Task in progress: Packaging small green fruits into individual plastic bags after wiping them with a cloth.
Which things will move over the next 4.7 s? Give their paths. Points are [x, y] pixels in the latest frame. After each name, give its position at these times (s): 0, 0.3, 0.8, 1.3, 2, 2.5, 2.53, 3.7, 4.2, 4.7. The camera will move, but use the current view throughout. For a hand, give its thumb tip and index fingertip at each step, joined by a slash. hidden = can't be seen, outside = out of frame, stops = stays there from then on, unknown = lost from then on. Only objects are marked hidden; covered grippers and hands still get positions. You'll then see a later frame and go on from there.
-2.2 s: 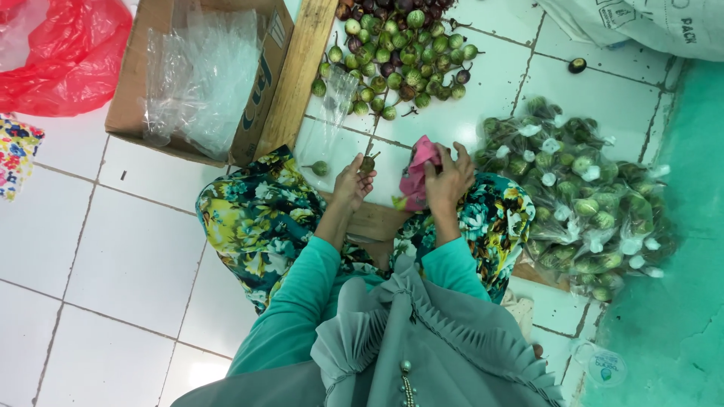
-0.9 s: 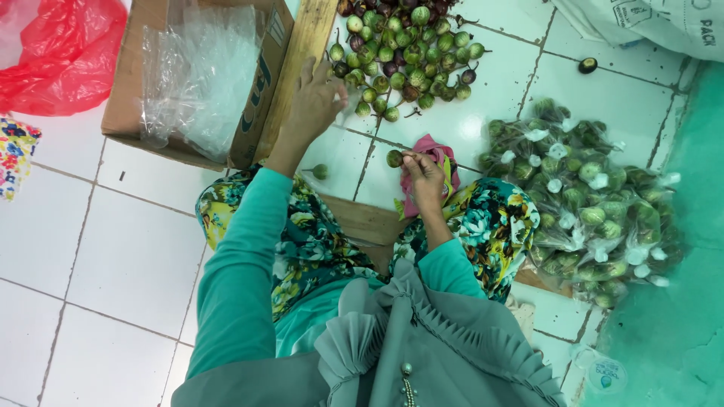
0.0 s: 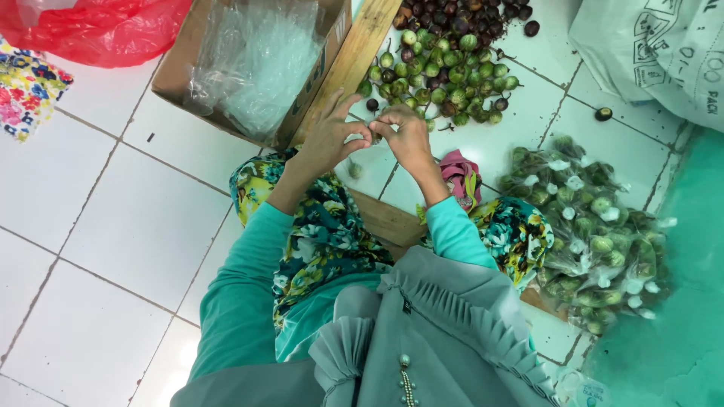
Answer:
pink cloth: [458, 176] [458, 176] [458, 176] [442, 192] [438, 184] [464, 160] [464, 161] [489, 158] [440, 172] [470, 179]
small clear plastic bag: [361, 151] [354, 152] [351, 143] [318, 139] stops
small green fruit: hidden hidden hidden hidden hidden hidden hidden [435, 153] [420, 160] [405, 167]
left hand: [370, 143]/[367, 141] [358, 144]/[358, 142] [340, 141]/[339, 136] [291, 119]/[288, 96] [421, 136]/[421, 113] [453, 168]/[460, 150] [452, 168]/[458, 150] [437, 158]/[433, 155] [407, 163]/[410, 170] [397, 161]/[407, 176]
right hand: [370, 120]/[375, 125] [358, 124]/[361, 124] [364, 125]/[353, 120] [445, 164]/[441, 155] [444, 181]/[439, 169] [450, 163]/[470, 142] [448, 164]/[467, 144] [458, 170]/[480, 139] [436, 169]/[437, 156] [418, 177]/[421, 158]

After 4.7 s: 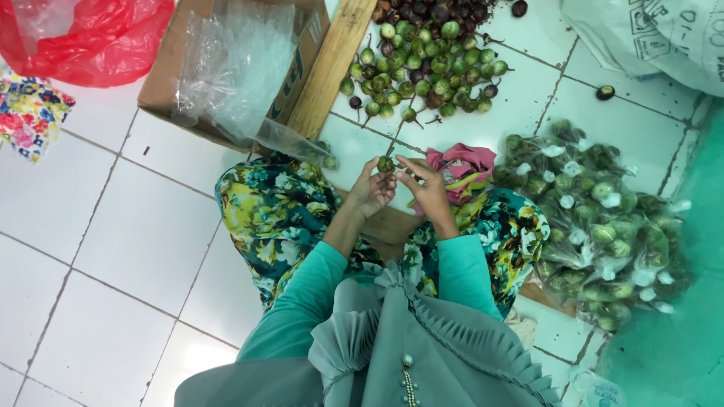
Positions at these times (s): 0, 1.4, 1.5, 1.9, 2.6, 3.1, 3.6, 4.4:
small clear plastic bag: [294, 144] [345, 172] [352, 173] [359, 176] [362, 160] [365, 166] [391, 200] [398, 220]
small green fruit: [385, 165] [322, 143] [325, 146] [362, 164] hidden hidden hidden hidden
left hand: [379, 159]/[392, 174] [340, 171]/[336, 171] [342, 173]/[338, 171] [350, 174]/[344, 172] [344, 157]/[348, 145] [390, 202]/[374, 157] [386, 230]/[400, 227] [396, 251]/[376, 264]
right hand: [395, 174]/[396, 155] [328, 137]/[328, 131] [331, 142]/[333, 135] [357, 156]/[364, 155] [365, 169]/[372, 164] [339, 172]/[344, 165] [379, 163]/[388, 155] [422, 188]/[424, 189]

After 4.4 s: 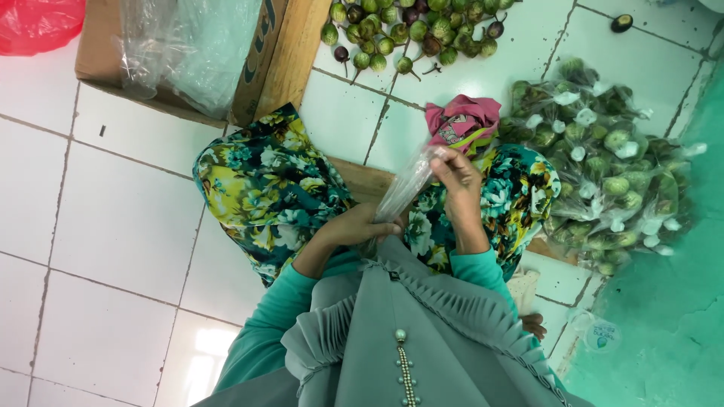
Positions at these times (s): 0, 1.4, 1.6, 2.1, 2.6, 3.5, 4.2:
small clear plastic bag: [403, 190] [397, 225] [399, 225] [393, 232] [403, 221] [393, 221] [390, 227]
left hand: [407, 228]/[386, 242] [391, 234]/[381, 247] [390, 226]/[379, 249] [394, 230]/[389, 246] [390, 224]/[390, 240] [389, 217]/[389, 241] [393, 229]/[389, 240]
right hand: [432, 156]/[433, 157] [401, 228]/[390, 200] [415, 207]/[409, 208] [399, 221]/[398, 219] [427, 204]/[414, 191] [405, 217]/[408, 210] [409, 217]/[404, 215]

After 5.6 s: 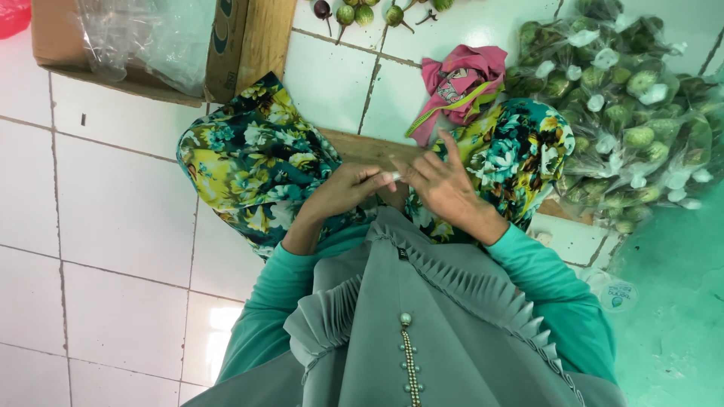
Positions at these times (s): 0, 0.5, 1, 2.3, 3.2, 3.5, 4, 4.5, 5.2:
pink cloth: [462, 84] [462, 84] [462, 84] [462, 84] [462, 84] [462, 84] [462, 84] [462, 84] [466, 63]
small clear plastic bag: [390, 180] [380, 160] [377, 146] [371, 151] [373, 152] [373, 146] [396, 132] [587, 76] hidden
left hand: [392, 172]/[381, 194] [386, 149]/[379, 110] [367, 140]/[367, 134] [365, 138]/[363, 140] [368, 142]/[372, 131] [379, 142]/[373, 132] [395, 124]/[396, 116] [565, 83]/[582, 60] [441, 98]/[447, 69]
right hand: [402, 175]/[401, 164] [388, 127]/[383, 132] [369, 148]/[369, 135] [371, 152]/[370, 111] [374, 138]/[375, 131] [378, 135]/[375, 129] [400, 124]/[399, 112] [618, 78]/[621, 65] [457, 91]/[462, 50]

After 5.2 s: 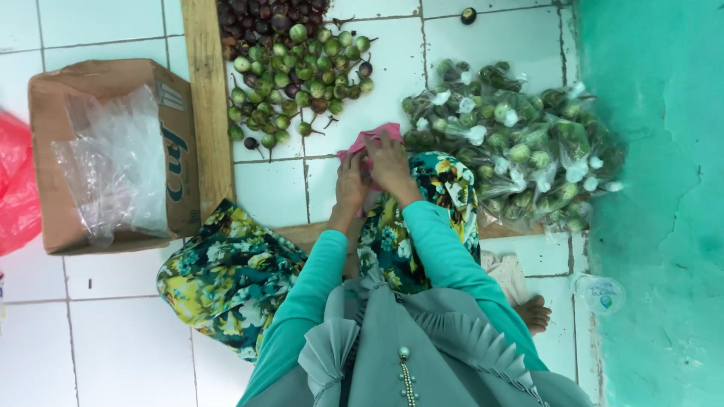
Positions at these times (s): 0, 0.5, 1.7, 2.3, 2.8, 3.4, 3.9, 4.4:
pink cloth: [371, 145] [366, 187] [366, 175] [366, 175] [366, 175] [371, 178] [353, 163] [328, 170]
small clear plastic bag: hidden hidden [134, 218] [98, 229] [237, 222] [239, 214] stops
small green fruit: [235, 132] [235, 132] [235, 132] [235, 132] [235, 132] [235, 132] [240, 132] [286, 159]
left hand: [368, 174]/[363, 152] [366, 191]/[365, 173] [135, 219]/[119, 216] [113, 234]/[109, 217] [234, 239]/[239, 241] [239, 149]/[232, 140] [247, 137]/[232, 137] [286, 165]/[284, 161]
right hand: [375, 166]/[365, 137] [366, 176]/[364, 176] [161, 195]/[147, 193] [148, 197]/[137, 196] [284, 231]/[282, 231] [364, 190]/[354, 180] [357, 169]/[351, 164] [340, 152]/[333, 159]

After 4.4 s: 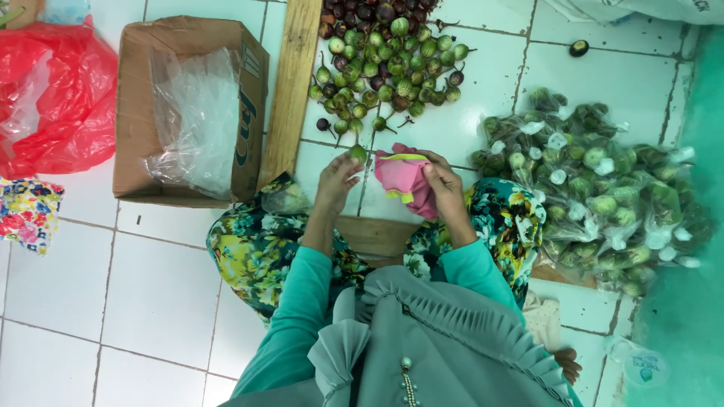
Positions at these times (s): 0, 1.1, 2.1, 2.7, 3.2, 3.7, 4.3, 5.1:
pink cloth: [406, 179] [401, 185] [404, 190] [397, 186] [399, 187] [404, 185] [416, 195] [416, 195]
small clear plastic bag: [303, 192] [303, 192] [303, 192] [303, 192] [303, 192] [303, 192] [303, 192] [304, 211]
small green fruit: [358, 154] [399, 199] hidden hidden [381, 191] [389, 194] [368, 188] [386, 180]
left hand: [357, 160]/[354, 155] [408, 203]/[407, 198] [384, 186]/[392, 186] [391, 186]/[390, 176] [388, 202]/[366, 162] [395, 203]/[373, 162] [374, 189]/[356, 175] [357, 203]/[350, 198]
right hand: [424, 165]/[413, 169] [419, 168]/[448, 145] [379, 199]/[374, 173] [390, 181]/[417, 146] [398, 185]/[411, 148] [381, 176]/[381, 184] [381, 200]/[373, 180] [394, 187]/[393, 177]

